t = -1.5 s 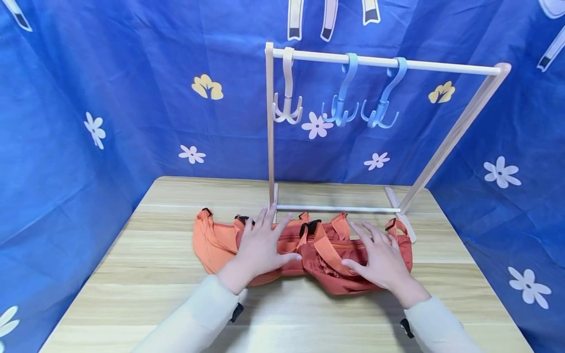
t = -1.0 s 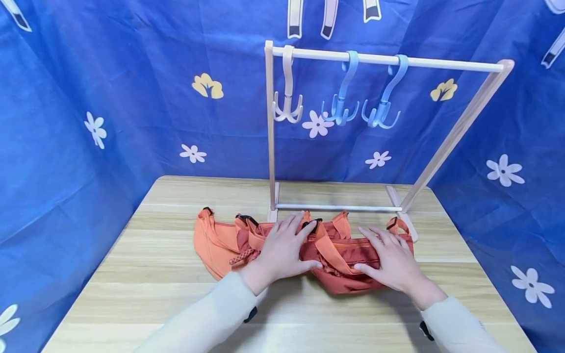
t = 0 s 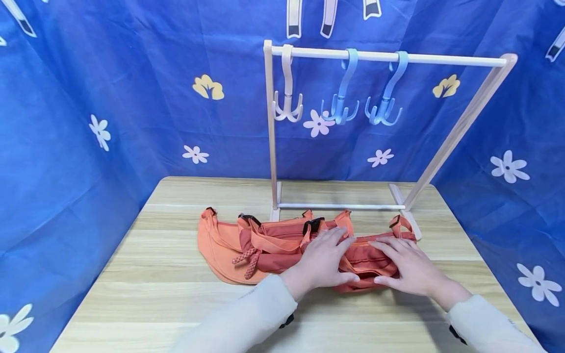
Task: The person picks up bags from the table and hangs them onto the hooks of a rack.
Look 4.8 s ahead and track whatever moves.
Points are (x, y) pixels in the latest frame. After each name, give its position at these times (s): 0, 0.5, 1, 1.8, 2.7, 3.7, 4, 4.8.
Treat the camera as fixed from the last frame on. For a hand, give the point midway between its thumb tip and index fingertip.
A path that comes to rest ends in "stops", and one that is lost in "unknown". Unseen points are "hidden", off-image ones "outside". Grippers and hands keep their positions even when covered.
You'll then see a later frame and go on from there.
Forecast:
dark red waist bag with orange strap: (362, 260) (362, 260) (365, 263) (365, 261) (364, 263) (365, 264) (366, 265) (374, 269)
left hand: (343, 259) (352, 265) (346, 268) (339, 271) (340, 260) (339, 235) (346, 226) (361, 190)
right hand: (358, 263) (362, 271) (366, 273) (370, 271) (379, 259) (382, 235) (384, 226) (398, 190)

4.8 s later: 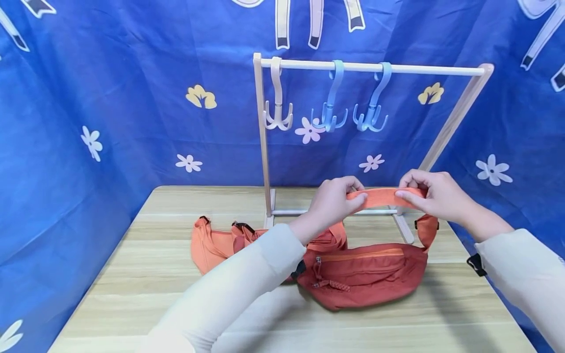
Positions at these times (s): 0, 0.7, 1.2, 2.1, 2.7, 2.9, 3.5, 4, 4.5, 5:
dark red waist bag with orange strap: (364, 273) (377, 250) (378, 233) (374, 208) (370, 205) (371, 206) (371, 211) (371, 214) (367, 214) (365, 214)
left hand: (351, 195) (363, 163) (361, 136) (357, 108) (357, 112) (358, 115) (355, 120) (354, 129) (348, 144) (333, 159)
right hand: (387, 195) (396, 159) (399, 129) (388, 95) (381, 97) (380, 102) (387, 107) (389, 116) (387, 126) (395, 133)

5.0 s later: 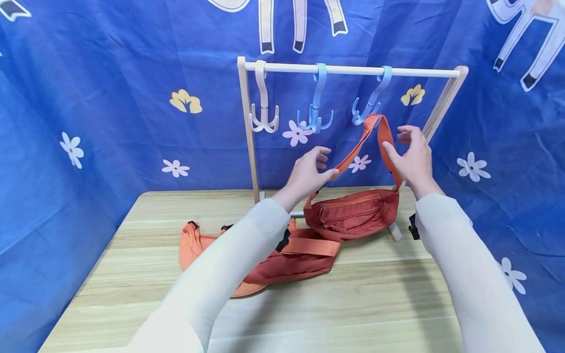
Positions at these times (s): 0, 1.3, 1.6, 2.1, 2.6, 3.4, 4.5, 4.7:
dark red waist bag with orange strap: (288, 259) (288, 259) (288, 259) (288, 259) (288, 259) (269, 262) (261, 269) (257, 274)
left hand: (320, 160) (274, 206) (267, 216) (257, 226) (254, 235) (251, 248) (247, 247) (245, 245)
right hand: (379, 133) (329, 194) (310, 210) (283, 227) (273, 237) (272, 247) stops

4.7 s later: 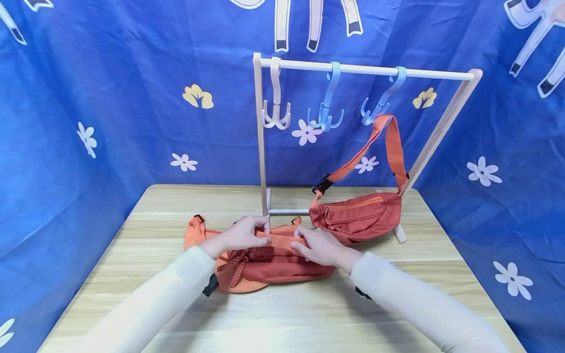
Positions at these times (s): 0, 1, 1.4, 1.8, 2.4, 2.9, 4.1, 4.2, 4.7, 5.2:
dark red waist bag with orange strap: (281, 259) (281, 264) (280, 269) (276, 274) (264, 269) (256, 271) (275, 249) (282, 246) (301, 244) (322, 231)
left hand: (252, 240) (256, 229) (254, 218) (246, 205) (230, 189) (224, 180) (243, 157) (249, 158) (277, 150) (298, 131)
right hand: (280, 244) (285, 233) (283, 223) (276, 207) (258, 188) (241, 176) (272, 159) (279, 158) (305, 148) (327, 127)

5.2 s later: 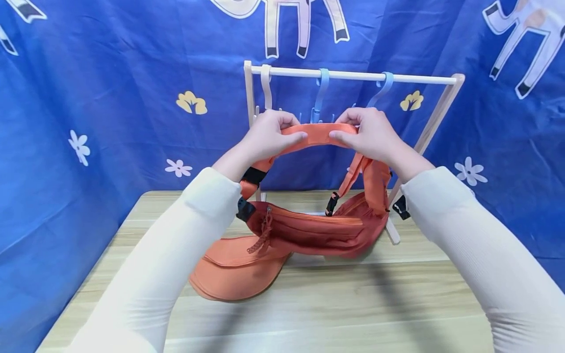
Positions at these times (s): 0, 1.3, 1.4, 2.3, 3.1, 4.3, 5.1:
left hand: (289, 135) (295, 118) (295, 121) (299, 135) (283, 142) (249, 174) (219, 216)
right hand: (317, 131) (320, 115) (320, 118) (322, 128) (318, 130) (290, 142) (244, 214)

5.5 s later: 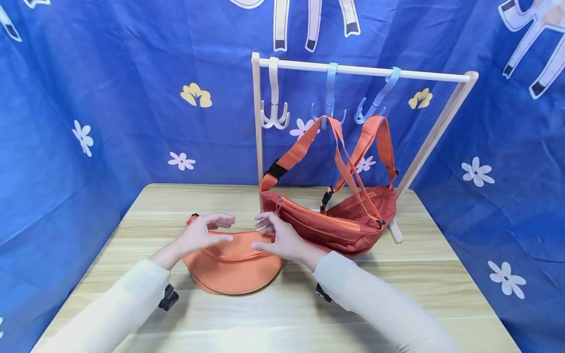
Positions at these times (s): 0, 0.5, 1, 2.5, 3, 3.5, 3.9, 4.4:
orange crescent shoulder bag: (235, 262) (235, 262) (235, 262) (224, 273) (209, 283) (202, 285) (197, 290) (197, 291)
left hand: (217, 229) (213, 242) (213, 252) (203, 261) (192, 259) (185, 248) (185, 229) (190, 205)
right hand: (238, 233) (234, 246) (233, 252) (219, 269) (203, 270) (198, 255) (204, 234) (211, 211)

